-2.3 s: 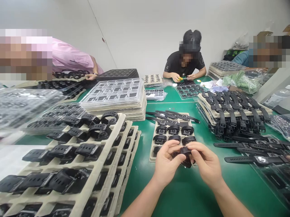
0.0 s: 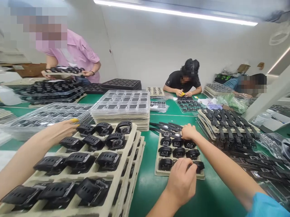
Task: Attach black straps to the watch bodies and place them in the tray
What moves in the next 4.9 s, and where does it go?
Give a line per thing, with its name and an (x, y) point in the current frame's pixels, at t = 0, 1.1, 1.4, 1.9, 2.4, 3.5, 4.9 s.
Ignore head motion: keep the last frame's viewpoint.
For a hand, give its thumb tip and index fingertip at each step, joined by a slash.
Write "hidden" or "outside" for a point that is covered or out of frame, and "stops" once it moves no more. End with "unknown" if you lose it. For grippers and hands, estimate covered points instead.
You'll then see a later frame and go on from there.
black smartwatch with strap: hidden (200, 166) (186, 156) (197, 170) (198, 162) (194, 169) (192, 171)
left hand: (192, 171)/(197, 171) (195, 158)/(198, 162) (187, 153)/(185, 152) (194, 159)/(192, 163) (198, 165)/(192, 160) (195, 168)/(197, 162) (192, 160)/(193, 154)
right hand: (181, 133)/(181, 130) (204, 153)/(200, 155) (209, 188)/(203, 190) (210, 149)/(201, 159) (206, 148)/(200, 158) (195, 153)/(201, 167) (195, 157)/(194, 157)

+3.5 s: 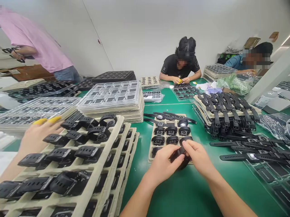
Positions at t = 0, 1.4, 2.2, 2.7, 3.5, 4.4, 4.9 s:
black smartwatch with strap: (181, 157) (178, 159) (177, 164) (185, 168) (184, 156) (181, 150) (172, 153)
left hand: (182, 155)/(185, 150) (176, 149)/(181, 142) (179, 150)/(183, 153) (188, 155)/(193, 166) (187, 157)/(189, 159) (177, 154)/(180, 149) (166, 143)/(168, 143)
right hand: (182, 141)/(189, 154) (180, 146)/(181, 145) (182, 146)/(174, 143) (193, 136)/(191, 140) (188, 141)/(188, 137) (184, 142)/(181, 146) (175, 160)/(173, 143)

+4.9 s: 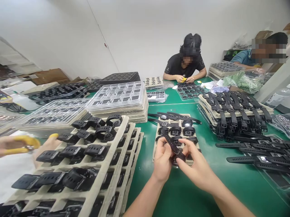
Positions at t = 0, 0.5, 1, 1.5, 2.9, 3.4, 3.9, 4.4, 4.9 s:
black smartwatch with strap: (176, 153) (188, 154) (189, 157) (192, 159) (187, 158) (186, 155) (186, 155) (187, 160) (187, 164)
left hand: (169, 143)/(171, 143) (185, 155)/(183, 147) (189, 158)/(188, 148) (186, 156)/(187, 149) (185, 155)/(182, 147) (184, 153)/(181, 145) (186, 154)/(182, 147) (181, 156)/(184, 154) (177, 158)/(180, 156)
right hand: (179, 160)/(177, 143) (186, 150)/(184, 149) unknown

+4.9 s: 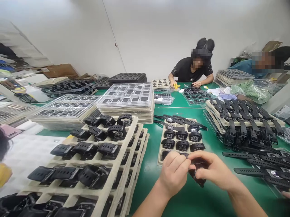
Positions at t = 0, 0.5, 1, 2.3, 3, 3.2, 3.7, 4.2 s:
black smartwatch with strap: (198, 169) (180, 125) hidden (182, 128) stops
black smartwatch with strap: (169, 127) (169, 127) (169, 125) (169, 148) (172, 149) (175, 147) (184, 161) (200, 155)
left hand: (188, 163)/(191, 161) (186, 160)/(192, 158) (186, 160)/(192, 161) (168, 142)/(172, 142) (172, 143)/(171, 140) (175, 144)/(171, 141) (188, 169)/(191, 157) (170, 152)/(174, 140)
right hand: (192, 167)/(189, 159) (174, 124)/(175, 122) (166, 122)/(168, 119) (173, 125)/(174, 122) (189, 152)/(188, 160) (193, 160)/(190, 145) (178, 176)/(183, 153) (204, 157)/(195, 146)

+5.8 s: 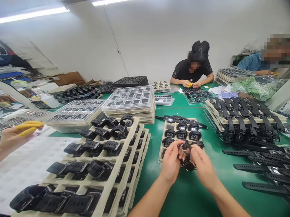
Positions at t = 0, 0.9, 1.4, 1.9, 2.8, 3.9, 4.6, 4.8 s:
black smartwatch with strap: (186, 157) (188, 162) (187, 170) (190, 171) (198, 169) (188, 158) (189, 159) (189, 160)
left hand: (176, 142)/(184, 143) (190, 153)/(193, 146) (190, 151)/(193, 161) (197, 157)/(201, 169) (201, 160)/(205, 172) (186, 150)/(190, 151) (187, 150)/(194, 152) (189, 151)/(196, 152)
right hand: (192, 148)/(187, 155) (189, 149)/(182, 153) (192, 148)/(185, 151) (200, 143)/(197, 147) (210, 138)/(207, 138) (191, 154)/(196, 164) (190, 153)/(200, 166) (191, 152)/(197, 165)

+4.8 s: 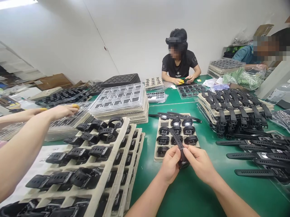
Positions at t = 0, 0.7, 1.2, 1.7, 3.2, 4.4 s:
black smartwatch with strap: (182, 157) (186, 153) (188, 151) stops
left hand: (181, 148)/(189, 147) (186, 158)/(187, 148) (185, 158)/(190, 157) (184, 154)/(187, 152) (183, 156)/(184, 151) (182, 156)/(189, 155)
right hand: (184, 148)/(191, 161) (190, 146)/(183, 148) (193, 145)/(183, 149) (188, 151)/(177, 145) (190, 143)/(187, 144) (190, 141)/(187, 144)

